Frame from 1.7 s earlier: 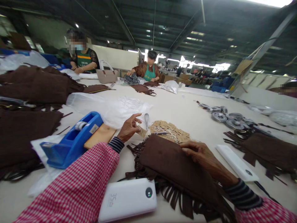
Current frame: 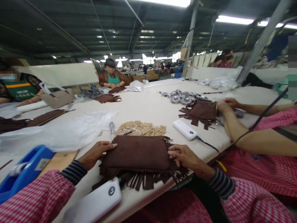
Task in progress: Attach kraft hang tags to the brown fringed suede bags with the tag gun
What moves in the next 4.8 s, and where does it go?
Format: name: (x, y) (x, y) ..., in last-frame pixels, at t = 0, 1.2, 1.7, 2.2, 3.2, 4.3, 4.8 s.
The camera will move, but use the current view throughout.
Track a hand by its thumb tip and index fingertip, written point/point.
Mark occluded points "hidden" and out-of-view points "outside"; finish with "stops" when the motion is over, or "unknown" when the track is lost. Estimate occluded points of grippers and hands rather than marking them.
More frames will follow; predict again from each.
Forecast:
brown fringed suede bag: (139, 155) outside outside stops
pile of kraft hang tags: (142, 129) (142, 129) (142, 129) (143, 136) (147, 133) (144, 133) (144, 133)
white paper strip: hidden (107, 131) (107, 131) (107, 131) (107, 131) (113, 120) (143, 108)
right hand: (168, 152)/(168, 154) (129, 137)/(132, 137) unknown

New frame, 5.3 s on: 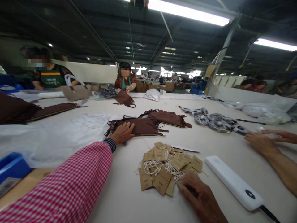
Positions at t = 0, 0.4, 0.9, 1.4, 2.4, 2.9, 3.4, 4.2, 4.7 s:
brown fringed suede bag: (138, 128) (141, 119) hidden hidden outside (167, 214) outside outside outside
left hand: (133, 134)/(134, 126) (131, 117)/(129, 118) (127, 105)/(116, 110) (158, 173)/(131, 161) (116, 179)/(126, 168) (122, 154)/(123, 155) (127, 168)/(125, 172) (128, 164)/(127, 168) (125, 157)/(124, 167)
right hand: (180, 183)/(183, 194) (180, 182)/(183, 193) (226, 187)/(225, 169) (220, 173)/(216, 156) (198, 185)/(199, 182) (201, 194)/(208, 195) (156, 172)/(156, 170) (123, 148)/(128, 151) (127, 162)/(128, 158)

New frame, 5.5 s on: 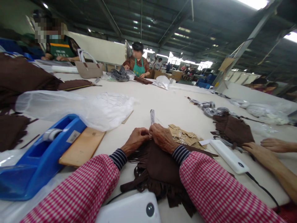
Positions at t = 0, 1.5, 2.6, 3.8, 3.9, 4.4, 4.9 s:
brown fringed suede bag: (162, 165) (162, 165) (178, 168) stops
kraft hang tag with string: hidden hidden hidden (174, 128) (177, 133) (168, 148) (168, 148)
left hand: (152, 138)/(152, 137) (150, 131)/(147, 139) (154, 133)/(149, 139) stops
right hand: (152, 132)/(151, 133) (152, 140)/(153, 143) (179, 138)/(173, 138) (177, 117)/(177, 117) (176, 118)/(176, 118) (182, 123)/(180, 120) (173, 129)/(172, 130)

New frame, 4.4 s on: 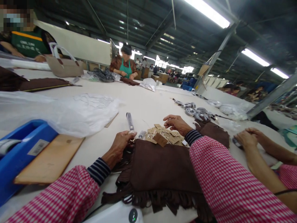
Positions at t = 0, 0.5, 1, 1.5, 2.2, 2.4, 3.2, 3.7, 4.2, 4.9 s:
brown fringed suede bag: (161, 168) (160, 168) (157, 169) (162, 171) (163, 169) (165, 168) (161, 171) (156, 170) stops
kraft hang tag with string: (161, 140) (161, 140) (161, 140) (153, 150) (159, 119) (160, 115) (160, 145) (148, 139) (141, 136) hidden
right hand: (166, 123)/(165, 121) (158, 130)/(157, 131) (148, 136)/(149, 139) (151, 146)/(153, 147) (158, 119)/(156, 121) (160, 114)/(158, 114) (160, 151)/(160, 153) (145, 140)/(145, 142) (140, 135)/(140, 137) (145, 137)/(141, 138)

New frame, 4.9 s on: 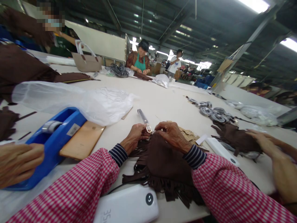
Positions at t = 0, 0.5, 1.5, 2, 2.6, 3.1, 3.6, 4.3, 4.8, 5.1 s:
kraft hang tag with string: hidden hidden (158, 144) (152, 141) (152, 141) (152, 141) (153, 141) (156, 134) (148, 127) (148, 127)
left hand: (148, 125)/(148, 128) (147, 125)/(148, 129) (145, 129)/(142, 120) (147, 133)/(148, 131) (148, 130)/(146, 132) (147, 129)/(146, 131) (148, 127)/(146, 129) (145, 125)/(144, 128) (146, 128)/(145, 123) (148, 128)/(147, 122)
right hand: (160, 131)/(155, 132) (158, 132)/(153, 133) (151, 132)/(149, 133) (147, 126)/(147, 129) (149, 128)/(148, 126) (151, 130)/(148, 124) (154, 131)/(149, 128) (157, 130)/(154, 132) (150, 125)/(151, 126) (148, 127)/(147, 125)

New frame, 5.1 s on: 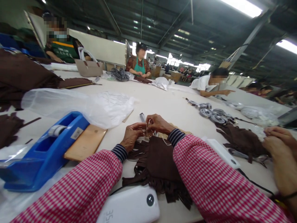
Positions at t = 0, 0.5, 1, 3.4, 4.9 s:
brown fringed suede bag: (163, 162) (163, 162) (176, 165) outside outside
kraft hang tag with string: (148, 129) (141, 128) (135, 130) hidden hidden
left hand: (148, 131)/(147, 125) (140, 129)/(141, 121) (134, 125)/(133, 118) (142, 149)/(145, 137) (141, 146)/(141, 136)
right hand: (148, 129)/(147, 127) (155, 132)/(154, 131) (170, 140)/(169, 140) unknown

